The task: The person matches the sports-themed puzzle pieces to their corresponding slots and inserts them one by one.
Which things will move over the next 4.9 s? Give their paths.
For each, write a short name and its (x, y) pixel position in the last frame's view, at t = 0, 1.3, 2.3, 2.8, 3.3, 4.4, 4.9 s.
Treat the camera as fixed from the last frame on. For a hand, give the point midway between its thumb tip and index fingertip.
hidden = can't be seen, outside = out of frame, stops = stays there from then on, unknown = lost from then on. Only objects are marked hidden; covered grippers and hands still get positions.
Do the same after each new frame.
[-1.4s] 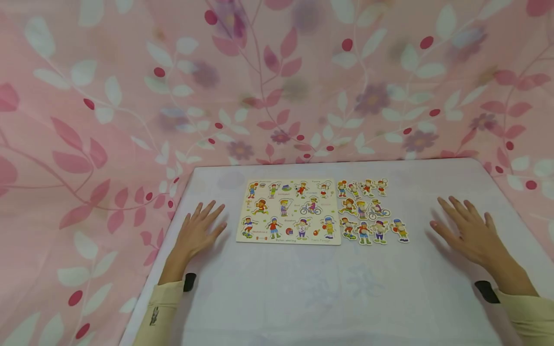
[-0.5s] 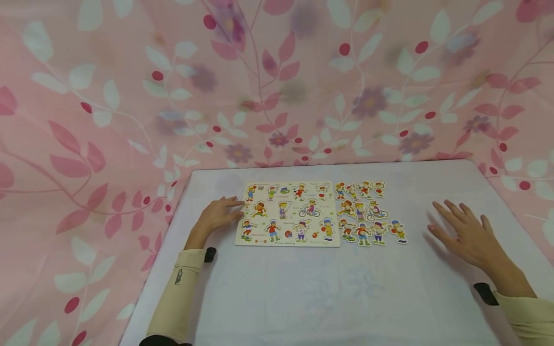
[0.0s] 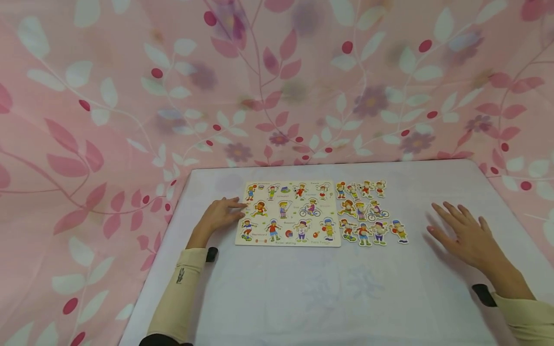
puzzle piece of red-haired child in blue and orange: (342, 190) (342, 190) (342, 190) (341, 191) (342, 189) (287, 186) (260, 190)
right hand: (431, 218) (386, 199) (346, 190) (339, 192) (340, 190) (282, 187) (256, 190)

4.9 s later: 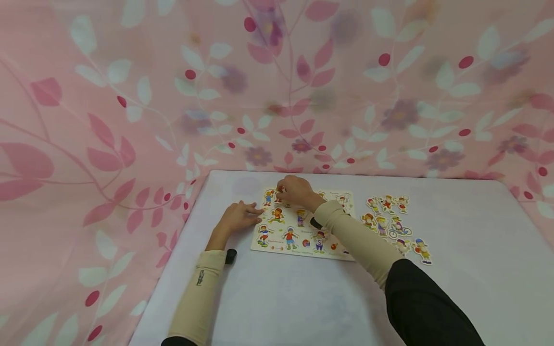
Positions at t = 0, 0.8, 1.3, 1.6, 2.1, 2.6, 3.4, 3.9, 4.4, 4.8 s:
puzzle piece of red-haired child in blue and orange: (280, 195) (268, 198) stops
right hand: (276, 196) (266, 197) (268, 196) (280, 194) (310, 195) (342, 200) (374, 208) (375, 208) (376, 206) (365, 204)

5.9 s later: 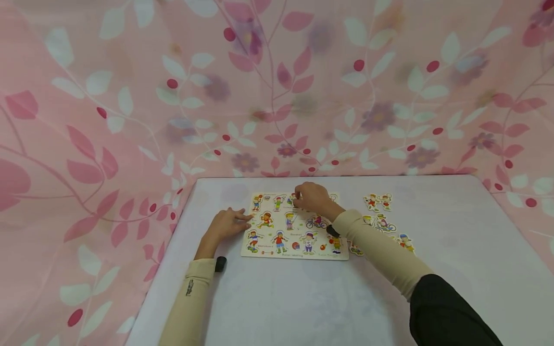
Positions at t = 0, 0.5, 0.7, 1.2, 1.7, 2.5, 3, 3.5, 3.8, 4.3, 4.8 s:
puzzle piece of child in green: (295, 200) (281, 201) stops
right hand: (294, 202) (282, 201) (278, 203) (278, 203) (279, 205) (287, 202) (303, 205) (330, 206) (342, 204) (360, 200) (373, 199)

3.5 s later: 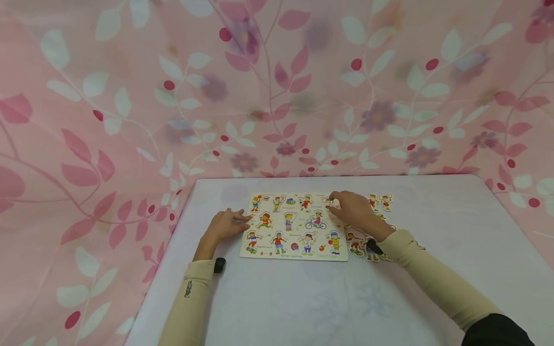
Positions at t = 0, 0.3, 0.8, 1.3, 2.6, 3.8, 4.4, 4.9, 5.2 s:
puzzle piece of soccer player in red: (373, 201) (373, 201) (373, 202) (373, 202) (357, 199) (315, 200) (305, 203) stops
right hand: (328, 206) (341, 204) (359, 200) (372, 200) (359, 197) (314, 198) (306, 200) stops

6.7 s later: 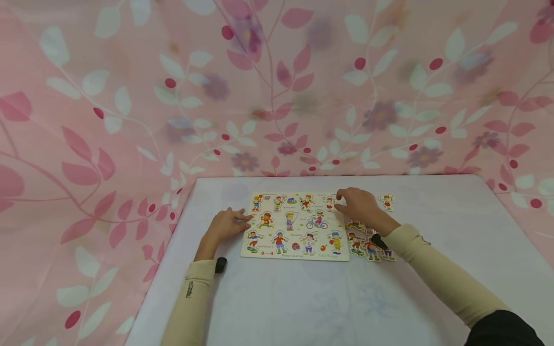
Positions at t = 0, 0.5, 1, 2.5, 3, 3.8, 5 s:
puzzle piece of child in yellow top and red shorts: (387, 202) hidden hidden (385, 200) (372, 199) (342, 199) (330, 201)
right hand: (336, 205) (354, 205) (370, 203) (386, 203) (374, 200) (342, 200) (329, 204)

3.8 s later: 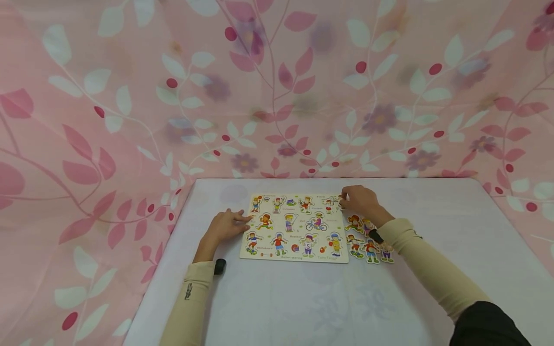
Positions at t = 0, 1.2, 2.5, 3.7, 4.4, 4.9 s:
puzzle piece of child in yellow top and red shorts: (342, 201) (329, 203) stops
puzzle piece of running child: (354, 224) (354, 224) (354, 224) (354, 223) (353, 220) (338, 219)
right hand: (341, 202) (329, 206) (348, 213) (355, 226) (355, 222) (342, 220)

